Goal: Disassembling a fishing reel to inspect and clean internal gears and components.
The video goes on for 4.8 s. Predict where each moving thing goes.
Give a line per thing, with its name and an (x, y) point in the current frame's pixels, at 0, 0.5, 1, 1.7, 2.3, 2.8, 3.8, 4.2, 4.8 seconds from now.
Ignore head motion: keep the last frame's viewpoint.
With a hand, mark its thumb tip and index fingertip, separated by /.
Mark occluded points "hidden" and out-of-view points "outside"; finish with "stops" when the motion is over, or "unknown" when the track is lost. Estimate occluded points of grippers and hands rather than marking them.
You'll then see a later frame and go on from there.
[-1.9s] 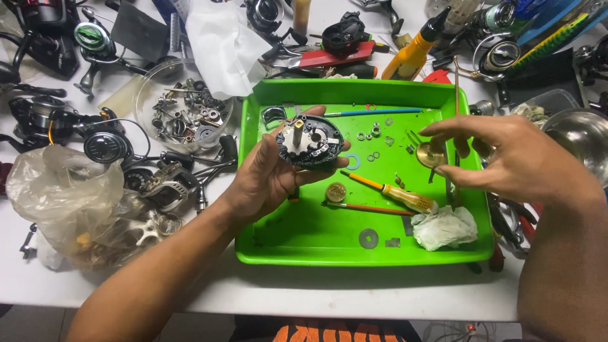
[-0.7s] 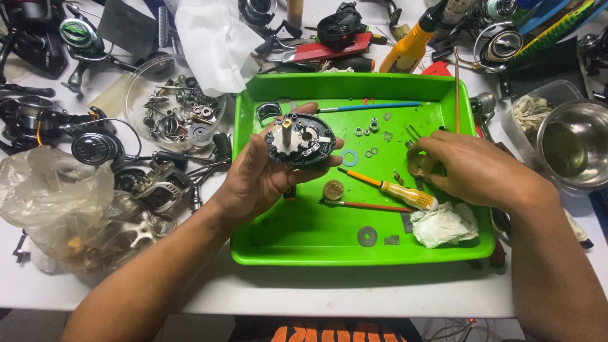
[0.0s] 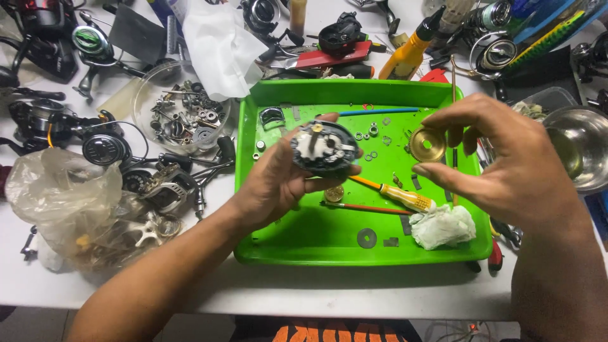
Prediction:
black fishing reel body with shaft: (324, 148) (338, 161) (340, 167) (348, 168) (360, 152) (371, 139) (361, 139) (348, 121) (330, 119)
brass main gear: (427, 144) (369, 153) (354, 160) (344, 165) (354, 152) (364, 128) (351, 120) (334, 110) (314, 115)
left hand: (285, 143)/(335, 119) (313, 161)/(352, 131) (314, 170)/(351, 137) (316, 174)/(349, 138) (327, 157)/(363, 130) (333, 124)/(385, 123) (313, 117)/(387, 125) (308, 112)/(363, 107) (290, 88)/(348, 97)
right hand: (416, 172)/(428, 127) (363, 183)/(375, 120) (347, 188)/(354, 130) (341, 199)/(339, 143) (369, 172)/(359, 124) (423, 119)/(417, 86) (400, 125)/(385, 94) (362, 166)/(380, 90) (338, 148)/(351, 111)

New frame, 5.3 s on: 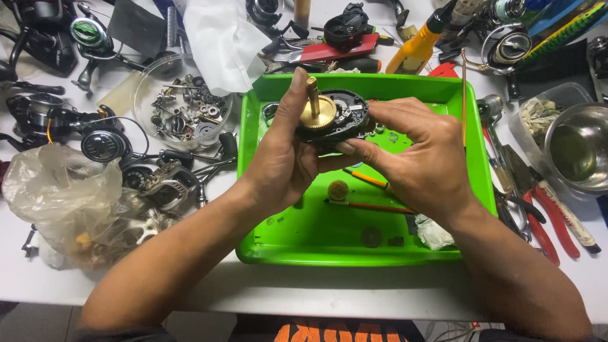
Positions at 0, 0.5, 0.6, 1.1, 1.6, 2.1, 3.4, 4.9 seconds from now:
black fishing reel body with shaft: (334, 117) (334, 117) (335, 115) (341, 114) (337, 113) (338, 114) (330, 129) (335, 130)
brass main gear: (316, 112) (317, 112) (318, 110) (328, 101) (325, 98) (327, 102) (315, 119) (325, 113)
left hand: (300, 76)/(352, 104) (306, 76)/(351, 101) (306, 77)/(348, 97) (316, 95)/(349, 104) (316, 91)/(350, 105) (317, 96)/(349, 101) (289, 79)/(358, 111) (311, 100)/(357, 112)
right hand: (344, 148)/(359, 108) (342, 146)/(353, 107) (346, 143)/(352, 113) (351, 137)/(365, 110) (354, 134)/(362, 108) (358, 133)/(369, 101) (358, 155)/(342, 97) (343, 164)/(347, 105)

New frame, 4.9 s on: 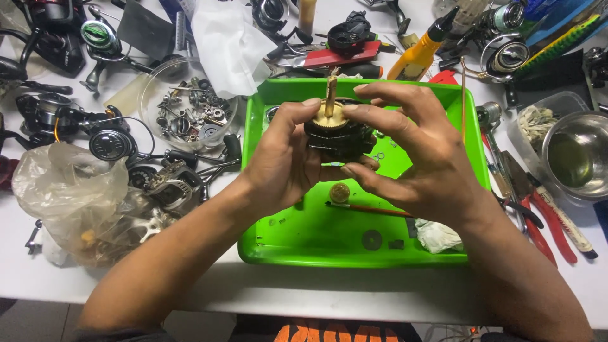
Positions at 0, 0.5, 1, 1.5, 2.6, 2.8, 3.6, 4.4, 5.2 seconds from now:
left hand: (316, 104)/(360, 116) (318, 109)/(351, 106) (316, 108)/(337, 99) (318, 109)/(340, 98) (320, 102)/(352, 117) (318, 104)/(352, 117) (324, 105)/(359, 110) (321, 102)/(347, 109) (322, 99)/(354, 112)
right hand: (346, 166)/(352, 109) (348, 162)/(350, 113) (357, 146)/(346, 109) (364, 145)/(347, 111) (358, 146)/(347, 111) (354, 150)/(344, 112) (369, 153)/(346, 121) (357, 162)/(346, 114) (368, 151)/(349, 116)

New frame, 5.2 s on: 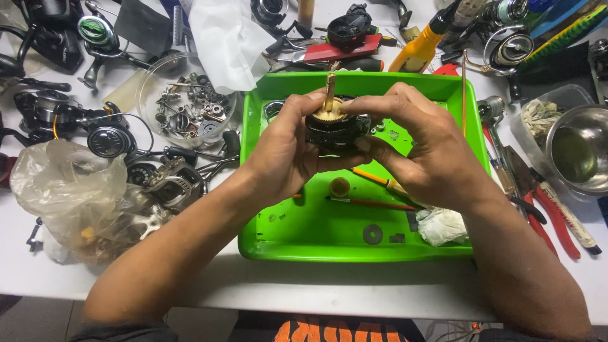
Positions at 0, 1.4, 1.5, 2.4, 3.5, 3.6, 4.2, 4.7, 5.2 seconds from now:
black fishing reel body with shaft: (338, 128) (341, 133) (341, 133) (339, 130) (311, 121) (309, 129) (307, 135) (312, 139) (313, 140)
brass main gear: (330, 111) (331, 112) (331, 112) (331, 117) (299, 119) (297, 129) (296, 136) (301, 140) (304, 142)
left hand: (322, 93)/(355, 106) (320, 91)/(362, 112) (321, 93)/(360, 113) (320, 97)/(331, 82) (277, 83)/(327, 110) (269, 93)/(321, 115) (256, 99)/(320, 115) (263, 103)/(323, 121) (271, 105)/(326, 122)
right hand: (368, 146)/(349, 110) (376, 151)/(352, 110) (378, 150)/(352, 111) (364, 157)/(348, 115) (412, 101)/(419, 108) (395, 123)/(395, 115) (343, 158)/(343, 146) (344, 166)/(347, 149) (342, 154)/(346, 140)

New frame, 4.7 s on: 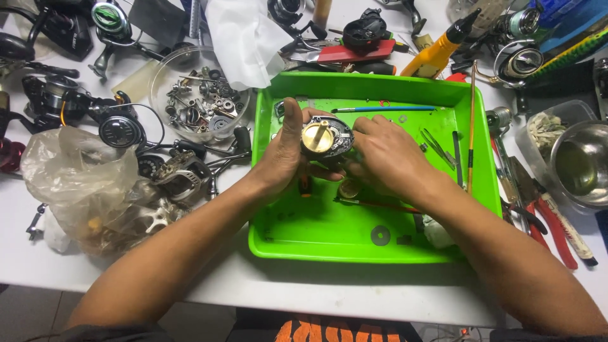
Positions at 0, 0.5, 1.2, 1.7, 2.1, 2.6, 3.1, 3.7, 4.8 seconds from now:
black fishing reel body with shaft: (328, 139) (330, 140) (336, 150) (340, 151) (341, 152) (339, 153) (341, 150) (336, 144) (336, 145)
brass main gear: (317, 139) (320, 140) (329, 152) (329, 155) (329, 156) (330, 157) (331, 153) (326, 147) (326, 148)
small blue washer: hidden hidden (345, 145) (334, 154) (334, 156) (334, 156) (331, 152) (326, 147) (326, 148)
left hand: (284, 99)/(339, 121) (293, 102)/(341, 122) (316, 120)/(342, 132) (320, 126)/(344, 135) (322, 130)/(343, 133) (323, 132)/(344, 133) (315, 122)/(345, 130) (305, 114)/(347, 121) (301, 112)/(344, 121)
right hand: (353, 167)/(357, 151) (353, 155)/(358, 141) (346, 147)/(354, 133) (336, 158)/(344, 143) (338, 162)/(344, 146) (338, 161)/(343, 147) (351, 171)/(355, 116) (368, 165)/(374, 147) (368, 166)/(375, 147)

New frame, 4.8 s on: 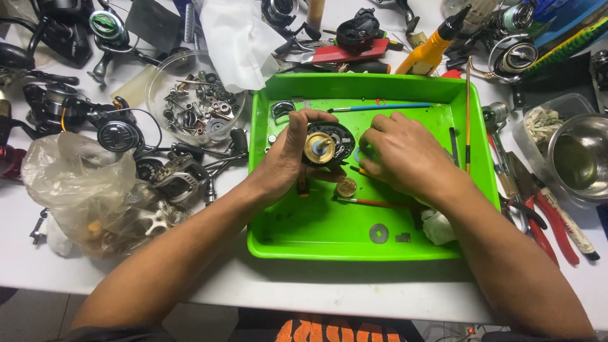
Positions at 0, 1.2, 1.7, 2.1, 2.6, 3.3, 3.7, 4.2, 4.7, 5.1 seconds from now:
large blue ring washer: (360, 156) (317, 146) (318, 147) (322, 145) (322, 146) (318, 145) (317, 143) (320, 147) (312, 149) (307, 151)
left hand: (292, 113)/(337, 121) (298, 118)/(332, 125) (298, 118)/(334, 127) (316, 120)/(337, 122) (320, 136)/(336, 121) (319, 129)/(339, 122) (312, 118)/(340, 121) (314, 117)/(339, 122) (309, 114)/(342, 131) (306, 117)/(342, 137)
right hand: (365, 165)/(370, 146) (327, 160)/(331, 130) (323, 162)/(325, 130) (345, 164)/(341, 144) (338, 164)/(333, 150) (337, 161)/(333, 155) (336, 164)/(329, 155) (336, 164)/(343, 135) (335, 158)/(331, 137) (334, 161)/(322, 146)

